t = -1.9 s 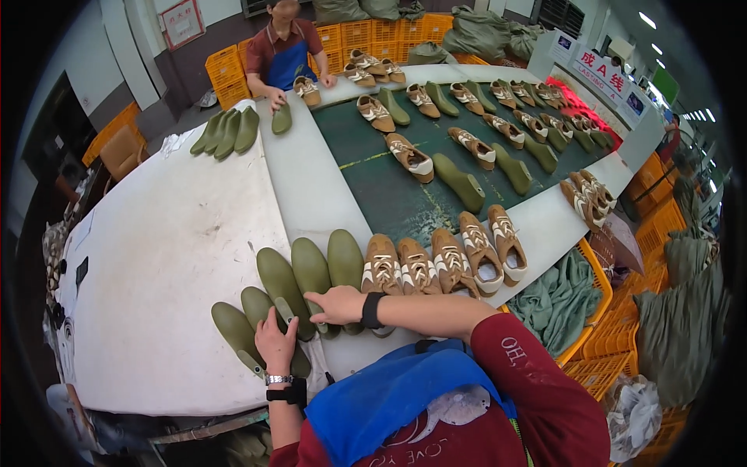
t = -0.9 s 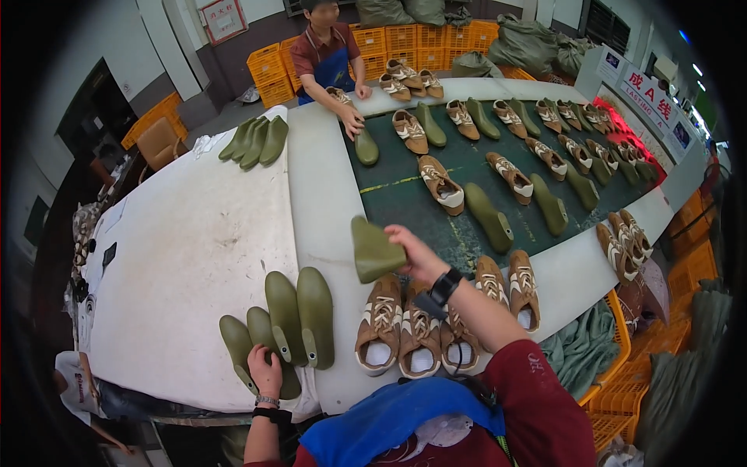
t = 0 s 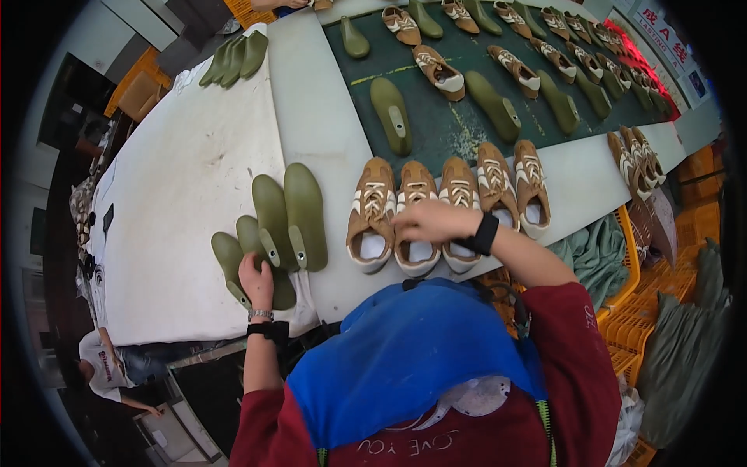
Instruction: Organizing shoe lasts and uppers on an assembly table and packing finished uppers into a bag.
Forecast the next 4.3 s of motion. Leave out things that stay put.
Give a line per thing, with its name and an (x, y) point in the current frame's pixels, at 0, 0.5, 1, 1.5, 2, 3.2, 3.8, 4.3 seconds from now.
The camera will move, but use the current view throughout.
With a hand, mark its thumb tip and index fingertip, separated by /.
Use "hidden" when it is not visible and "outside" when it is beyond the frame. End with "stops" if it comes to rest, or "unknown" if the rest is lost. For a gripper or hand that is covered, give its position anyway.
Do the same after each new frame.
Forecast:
brown and white shoe upper: (372, 215) (374, 224) (377, 220) (398, 218) (391, 216) (348, 221) (354, 220) (377, 89)
left hand: (264, 261)/(254, 252) (357, 219)/(360, 203) (362, 237)/(359, 216) (369, 243)/(392, 221) (368, 251)/(379, 246) (297, 240)/(276, 227) (311, 240)/(283, 229) (307, 222)/(291, 219)
right hand: (408, 231)/(396, 221) (403, 256)/(397, 234) (397, 233)/(383, 222) (414, 246)/(413, 239) (425, 221)/(435, 193) (367, 275)/(360, 266) (369, 269)/(366, 257) (382, 123)/(386, 113)

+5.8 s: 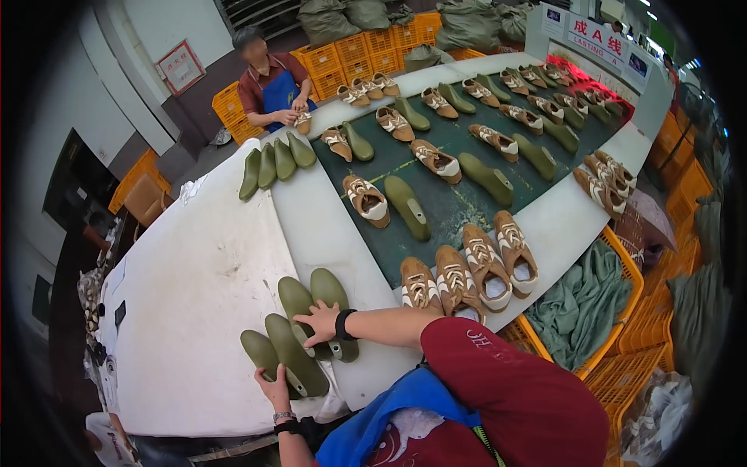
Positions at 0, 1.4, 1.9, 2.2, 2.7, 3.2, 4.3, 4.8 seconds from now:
green shoe last: (334, 306) (373, 284) stops
green shoe last: (300, 309) (340, 290) stops
green shoe last: (294, 354) (327, 310) (333, 322) stops
green shoe last: (263, 356) (303, 333) stops
brown and white shoe upper: (420, 288) (420, 288) (424, 304) (425, 307) (430, 306) (425, 302) (423, 310) (408, 275)
brown and white shoe upper: (486, 266) (486, 266) (486, 266) (486, 266) (486, 266) (486, 266) (491, 250) (468, 289)
left hand: (286, 366)/(266, 365) (355, 327)/(343, 308) (408, 308)/(409, 289) (413, 304)/(404, 284) (412, 314)/(408, 297) (414, 325)/(425, 326) (445, 306)/(447, 288) (446, 290)/(444, 278)
right hand: (309, 350)/(294, 318) (481, 328)/(476, 318) (456, 323)/(459, 306) (436, 307)/(434, 288) (443, 323)/(437, 326) (450, 310)/(451, 292) (489, 259)/(491, 238) (468, 298)/(469, 280)

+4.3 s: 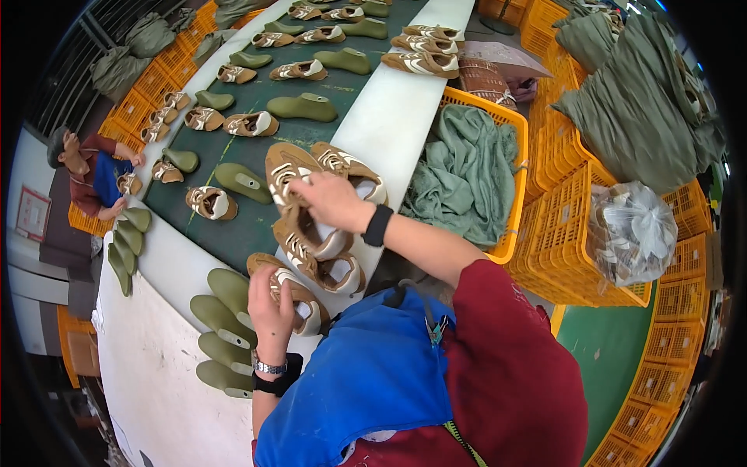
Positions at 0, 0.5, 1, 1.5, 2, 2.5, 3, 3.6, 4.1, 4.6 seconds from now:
brown and white shoe upper: (303, 198) (286, 260) (263, 265) (275, 267) (291, 250) (321, 226) stops
brown and white shoe upper: (350, 172) (350, 172) (350, 172) (350, 172) (350, 172) (346, 177) (340, 179) (359, 221) (352, 182) (343, 190)
left hand: (289, 284)/(277, 268) (271, 275)/(259, 265) (261, 290)/(243, 283) (270, 295)/(261, 277) (291, 290)/(287, 270) (303, 305)/(298, 285) (333, 231)/(312, 202) (353, 238)/(334, 215) (336, 326)/(320, 315) (352, 326)/(349, 302)
right hand: (311, 207)/(296, 188) (295, 267)/(279, 253) (283, 271)/(266, 267) (295, 280)/(290, 283) (307, 246)/(294, 235) (361, 171)/(356, 156) (365, 183)/(366, 171) (384, 226)/(374, 230) (371, 181)/(361, 183) (434, 220)/(426, 218)

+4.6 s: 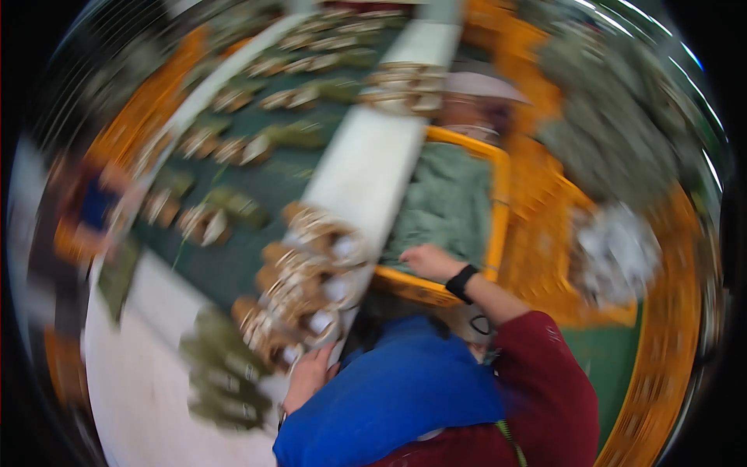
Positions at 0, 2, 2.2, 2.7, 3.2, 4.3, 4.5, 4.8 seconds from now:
grey-green woven sack: (607, 123) (640, 129) (629, 131) (631, 139) stops
bunch of brown and white shoe uppers: hidden (660, 92) (656, 89) (653, 98) (655, 97) (579, 55) (484, 130) (433, 217)
left hand: (336, 367)/(332, 346) (644, 59)/(642, 55) (610, 58)/(607, 55) (636, 85)/(637, 82) (642, 89)/(645, 90) (609, 83)/(593, 53) (509, 151)/(484, 120) (450, 224)/(433, 198)
right hand: (412, 262)/(404, 260) (689, 145)/(690, 136) (677, 113)/(685, 102) (677, 103)/(680, 114) (672, 103)/(672, 108) (641, 114)/(626, 79) (549, 155)/(530, 132) (568, 178)/(557, 167)

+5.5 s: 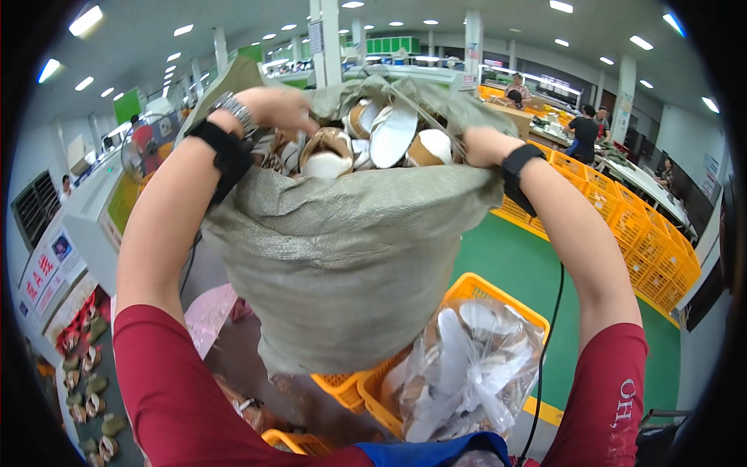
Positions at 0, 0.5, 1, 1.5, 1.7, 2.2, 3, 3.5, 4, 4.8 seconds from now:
grey-green woven sack: (344, 251) (332, 249) (340, 230) (366, 219) (340, 239) stops
bunch of brown and white shoe uppers: (368, 140) (368, 140) (352, 140) (374, 133) (372, 138) (380, 146) (375, 148) (375, 154) (369, 163) (368, 163)
left hand: (316, 131)/(302, 114) (300, 118)/(289, 104) (293, 138)/(294, 116) (321, 113)/(317, 104) (320, 129)/(318, 115) (315, 115)/(325, 129) (300, 139)/(311, 154) (313, 152)/(320, 164) (306, 149)/(316, 159) (314, 147)/(325, 151)
right hand: (463, 150)/(463, 151) (430, 129)/(430, 122) (431, 115)/(426, 108) (451, 137)/(461, 130) (449, 150)/(454, 144) (444, 105)/(428, 125) (437, 140)/(448, 170) (445, 153)/(449, 181) (424, 147)/(440, 166) (425, 163)/(445, 167)

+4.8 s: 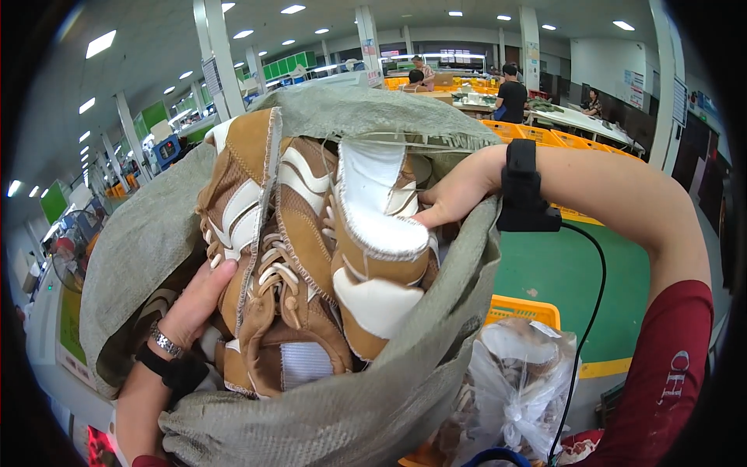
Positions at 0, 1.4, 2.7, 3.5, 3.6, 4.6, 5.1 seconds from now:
grey-green woven sack: (356, 409) (356, 409) (342, 395) (313, 353) stops
bunch of brown and white shoe uppers: hidden hidden (293, 323) (271, 213) (272, 213) (260, 206) (269, 199)

